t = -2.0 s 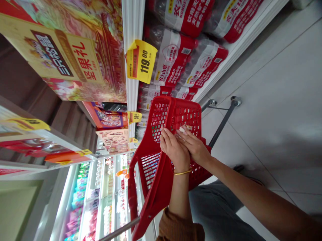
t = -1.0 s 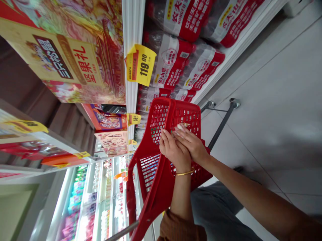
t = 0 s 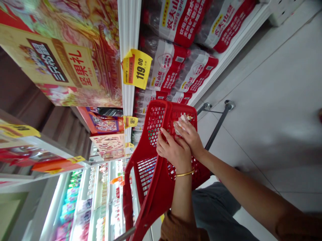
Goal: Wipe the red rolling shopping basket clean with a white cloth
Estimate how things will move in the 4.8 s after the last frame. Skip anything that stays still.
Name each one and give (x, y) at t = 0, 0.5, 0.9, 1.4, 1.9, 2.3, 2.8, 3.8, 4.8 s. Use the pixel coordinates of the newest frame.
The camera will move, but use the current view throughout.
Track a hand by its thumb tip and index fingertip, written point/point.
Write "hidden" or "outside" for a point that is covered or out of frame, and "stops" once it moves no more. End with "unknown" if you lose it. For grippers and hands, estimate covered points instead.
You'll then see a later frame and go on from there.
red rolling shopping basket: (161, 161) (162, 157) (161, 157) (162, 158) (163, 156) (163, 158) (163, 157) (147, 167) (151, 178)
white cloth: (182, 123) (189, 116) (190, 116) (178, 114) (188, 114) (201, 119) (177, 111) (183, 129) (193, 125)
left hand: (175, 138)/(161, 128) (173, 127)/(159, 118) (175, 128)/(160, 121) (176, 132)/(162, 126) (180, 135)/(168, 128) (179, 135)/(167, 129) (181, 135)/(167, 126) (187, 146)/(177, 136) (190, 173)/(188, 162)
right hand: (178, 134)/(175, 123) (192, 120)/(187, 108) (191, 123)/(186, 111) (178, 123)/(174, 109) (188, 123)/(184, 111) (200, 122)/(196, 113) (176, 120)/(170, 107) (184, 133)/(177, 122) (188, 125)/(180, 117)

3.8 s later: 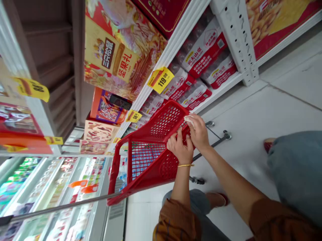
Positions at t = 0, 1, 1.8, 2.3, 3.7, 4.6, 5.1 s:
red rolling shopping basket: (152, 146) (150, 159) (146, 161) (144, 159) (147, 160) (147, 162) (148, 159)
white cloth: (189, 120) (193, 123) (199, 144) (186, 157) (193, 153) (196, 151) (195, 160)
left hand: (186, 135)/(180, 128) (185, 152)/(184, 146) (186, 167)/(190, 162) (187, 166)/(191, 163) (189, 164)/(191, 156) (189, 181)/(193, 172) (187, 184)/(191, 177)
right hand: (189, 122)/(185, 116) (189, 122)/(185, 117) (199, 134)/(197, 126) (189, 158)/(184, 147) (193, 157)/(189, 146) (190, 154)/(192, 142) (192, 166)/(191, 151)

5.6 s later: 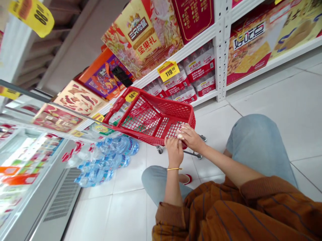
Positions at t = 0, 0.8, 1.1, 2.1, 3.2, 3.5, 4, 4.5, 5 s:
red rolling shopping basket: (152, 118) (150, 120) (150, 121) (148, 123) (151, 126) stops
white cloth: (181, 135) (180, 137) (182, 138) (182, 136) (189, 122) (180, 142) (182, 140) (186, 131) (183, 139)
left hand: (179, 141)/(183, 142) (180, 141)/(182, 144) (180, 143)/(182, 144) (181, 145)/(181, 138) (178, 147)/(180, 143) (177, 148)/(178, 145) (176, 149)/(176, 148) stops
right hand: (181, 138)/(175, 134) (182, 139)/(176, 135) (183, 140)/(178, 136) (184, 137)/(178, 133) (192, 124)/(186, 123) (183, 142)/(175, 140) (185, 141)/(178, 140) (187, 135)/(180, 132) (187, 139)/(179, 138)

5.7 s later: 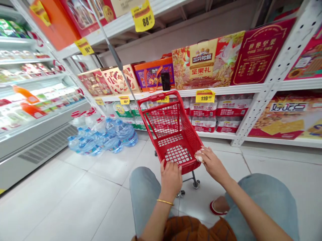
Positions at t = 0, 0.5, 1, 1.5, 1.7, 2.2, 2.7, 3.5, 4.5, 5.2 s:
red rolling shopping basket: (171, 134) (170, 139) (171, 139) (172, 139) (174, 138) (175, 136) (178, 134) (179, 132) stops
white cloth: (199, 157) (192, 168) (191, 176) (186, 178) (184, 179) (181, 176) (182, 170) (175, 169) (182, 154) (177, 161)
left hand: (180, 167)/(181, 165) (189, 172)/(190, 163) (187, 178)/(189, 171) (183, 180)/(185, 175) (182, 179)/(181, 175) (177, 174)/(172, 174) (177, 171)/(169, 172) (172, 171)/(176, 169) (172, 166)/(174, 171) (172, 165)/(174, 171)
right hand: (201, 159)/(195, 155) (195, 169)/(189, 164) (194, 178)/(187, 171) (190, 182)/(183, 174) (188, 182)/(180, 175) (184, 178)/(176, 173) (187, 170)/(177, 168) (176, 172)/(170, 165) (181, 157)/(178, 154) (175, 164)/(173, 161)

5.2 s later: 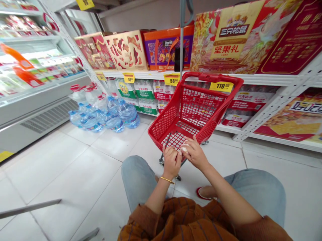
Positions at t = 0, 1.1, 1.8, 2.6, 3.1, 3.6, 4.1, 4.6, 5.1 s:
red rolling shopping basket: (191, 117) (192, 120) (203, 122) (211, 120) (206, 119) stops
white cloth: (185, 149) (187, 140) (186, 143) (180, 146) (190, 140) (177, 144) (183, 143) (187, 140) (179, 145)
left hand: (180, 152)/(180, 158) (176, 154)/(175, 158) (171, 152)/(172, 153) (176, 149)/(177, 148) (175, 148)/(176, 146) (174, 148)/(176, 150) stops
right hand: (182, 151)/(181, 148) (185, 142)/(184, 141) (184, 144)/(182, 137) (181, 148)/(178, 144) (191, 141)/(188, 137) (175, 147)/(174, 143) (182, 143)/(180, 142) (185, 142)/(183, 139) (178, 145)/(177, 143)

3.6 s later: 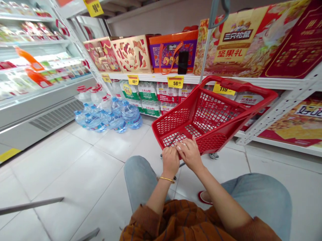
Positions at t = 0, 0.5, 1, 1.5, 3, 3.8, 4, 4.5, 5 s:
white cloth: (180, 145) (186, 145) (190, 142) (182, 146) (184, 144) (185, 144) (183, 144) (188, 143) (192, 140)
left hand: (177, 150)/(179, 151) (178, 149)/(178, 148) (178, 149)/(179, 148) (176, 149)/(177, 150) (179, 147)/(179, 144) stops
right hand: (178, 148)/(176, 145) (184, 145)/(183, 143) (188, 143)/(185, 141) (181, 146)/(180, 145) (184, 145)/(182, 143) (185, 144)/(183, 142) (182, 145)/(181, 142) (187, 143)/(185, 140) (191, 142)/(188, 138)

